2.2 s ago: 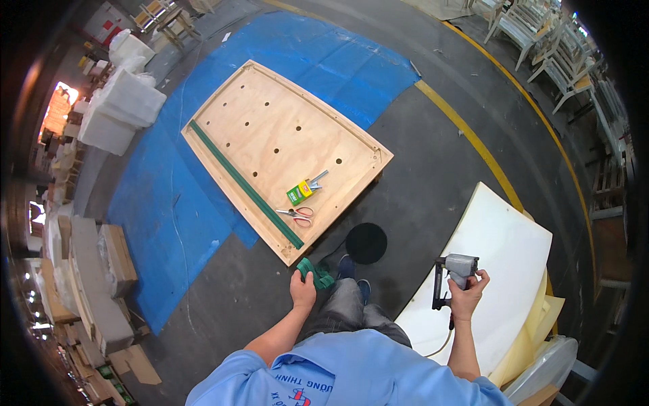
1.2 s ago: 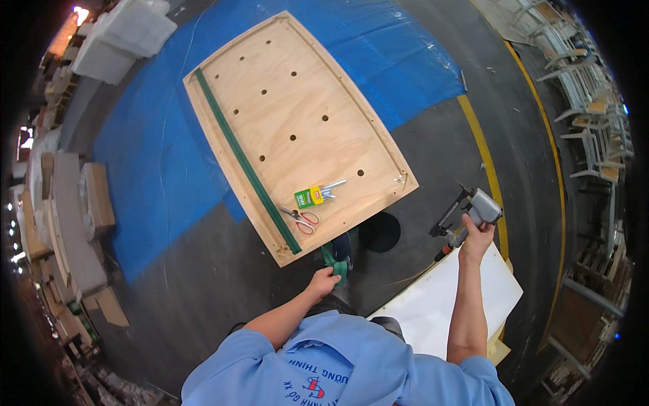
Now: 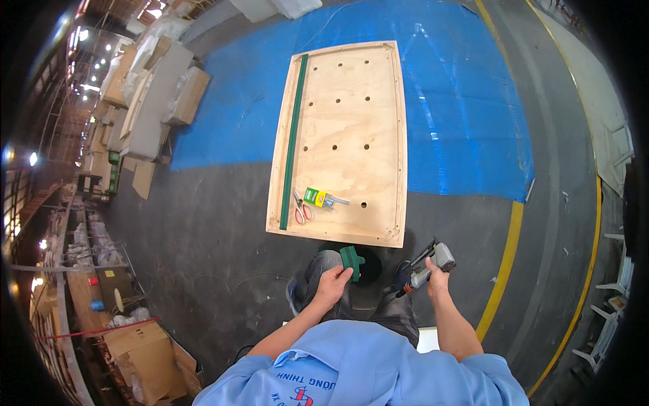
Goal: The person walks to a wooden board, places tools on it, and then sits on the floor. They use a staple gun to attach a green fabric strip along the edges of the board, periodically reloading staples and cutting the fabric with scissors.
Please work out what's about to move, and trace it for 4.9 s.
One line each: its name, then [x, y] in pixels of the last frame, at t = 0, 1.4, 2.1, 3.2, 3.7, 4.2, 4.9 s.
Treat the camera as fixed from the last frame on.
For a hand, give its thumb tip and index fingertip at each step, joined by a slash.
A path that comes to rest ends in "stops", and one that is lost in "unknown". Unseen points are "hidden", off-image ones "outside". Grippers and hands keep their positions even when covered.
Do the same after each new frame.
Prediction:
grey pneumatic staple gun: [428, 264] [473, 166] [448, 77] [382, 64] stops
green fabric strip: [352, 261] [425, 196] [392, 78] [353, 45] [351, 70] [372, 78] [376, 74]
left hand: [353, 269]/[354, 274] [424, 196]/[427, 196] [383, 61]/[385, 63] [327, 43]/[331, 43] [325, 40]/[324, 41] [327, 87]/[341, 94] [376, 79]/[379, 81]
right hand: [426, 258]/[437, 252] [464, 164]/[468, 166] [442, 78]/[443, 83] [380, 75]/[384, 79] [365, 95]/[369, 106] [379, 80]/[378, 82] [373, 61]/[370, 66]

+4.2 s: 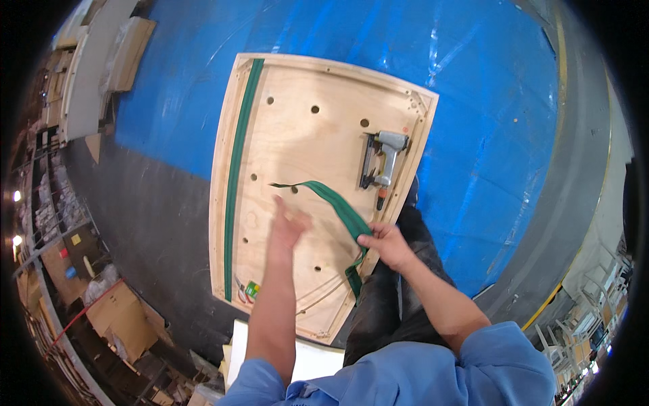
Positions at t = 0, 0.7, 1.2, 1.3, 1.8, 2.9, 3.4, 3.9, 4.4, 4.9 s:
grey pneumatic staple gun: [384, 156] [384, 156] [384, 156] [384, 156] [384, 156] [460, 130] [434, 119] [428, 111] stops
green fabric strip: [350, 218] [360, 216] [357, 227] [356, 226] [361, 219] [405, 142] stops
left hand: [276, 194]/[298, 196] [356, 228]/[361, 226] [353, 198]/[354, 203] [353, 196]/[354, 202] [360, 198]/[360, 195] [401, 94]/[400, 93] [405, 91]/[402, 90] [407, 92]/[405, 91] [407, 93]/[405, 91] [404, 96]/[397, 95]
right hand: [357, 239]/[355, 235] [370, 176]/[360, 181] [364, 207]/[364, 200] [365, 207]/[366, 197] [370, 198]/[371, 194] [450, 130]/[455, 130] [423, 122]/[431, 116] [414, 113]/[421, 112] [409, 115]/[417, 111] [409, 114]/[419, 111]

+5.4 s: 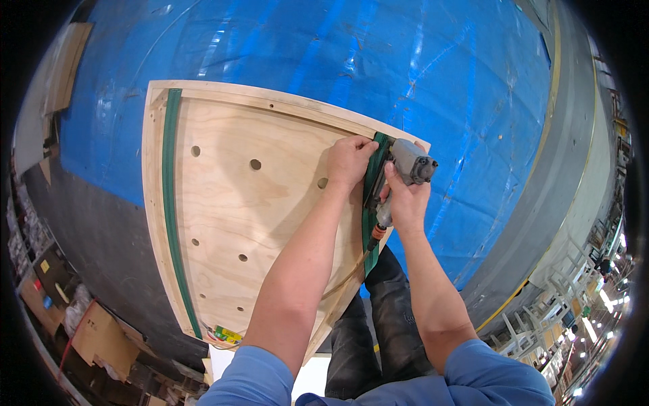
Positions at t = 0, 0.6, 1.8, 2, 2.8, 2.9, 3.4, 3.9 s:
grey pneumatic staple gun: [404, 171] [402, 168] [395, 170] [401, 172] [415, 246] [411, 262] [403, 347] [376, 378]
green fabric strip: [369, 208] [371, 205] [370, 210] [371, 211] [376, 206] [377, 212] [362, 239] [345, 289]
left hand: [377, 142]/[373, 145] [377, 143]/[374, 145] [375, 143]/[373, 143] [375, 144]/[373, 145] [383, 156]/[375, 158] [386, 181]/[376, 181] [356, 312]/[360, 312] [333, 350]/[335, 352]
right hand: [390, 163]/[409, 145] [385, 161]/[404, 143] [381, 166]/[402, 144] [386, 167]/[406, 148] [424, 232]/[421, 225] [423, 247]/[411, 245] [420, 330]/[404, 320] [394, 364]/[383, 356]

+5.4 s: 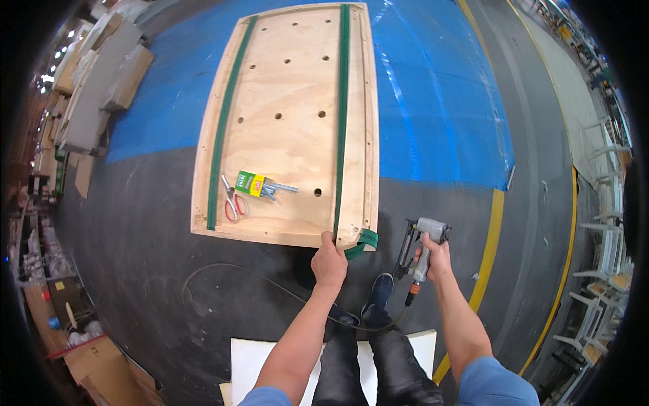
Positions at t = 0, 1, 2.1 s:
grey pneumatic staple gun: [424, 244] [408, 212] hidden
green fabric strip: [342, 137] [353, 158] [354, 209]
left hand: [338, 245]/[332, 239] [348, 281]/[348, 277] [353, 327]/[358, 322]
right hand: [424, 230]/[423, 232] [405, 203]/[409, 205] [363, 157]/[352, 166]

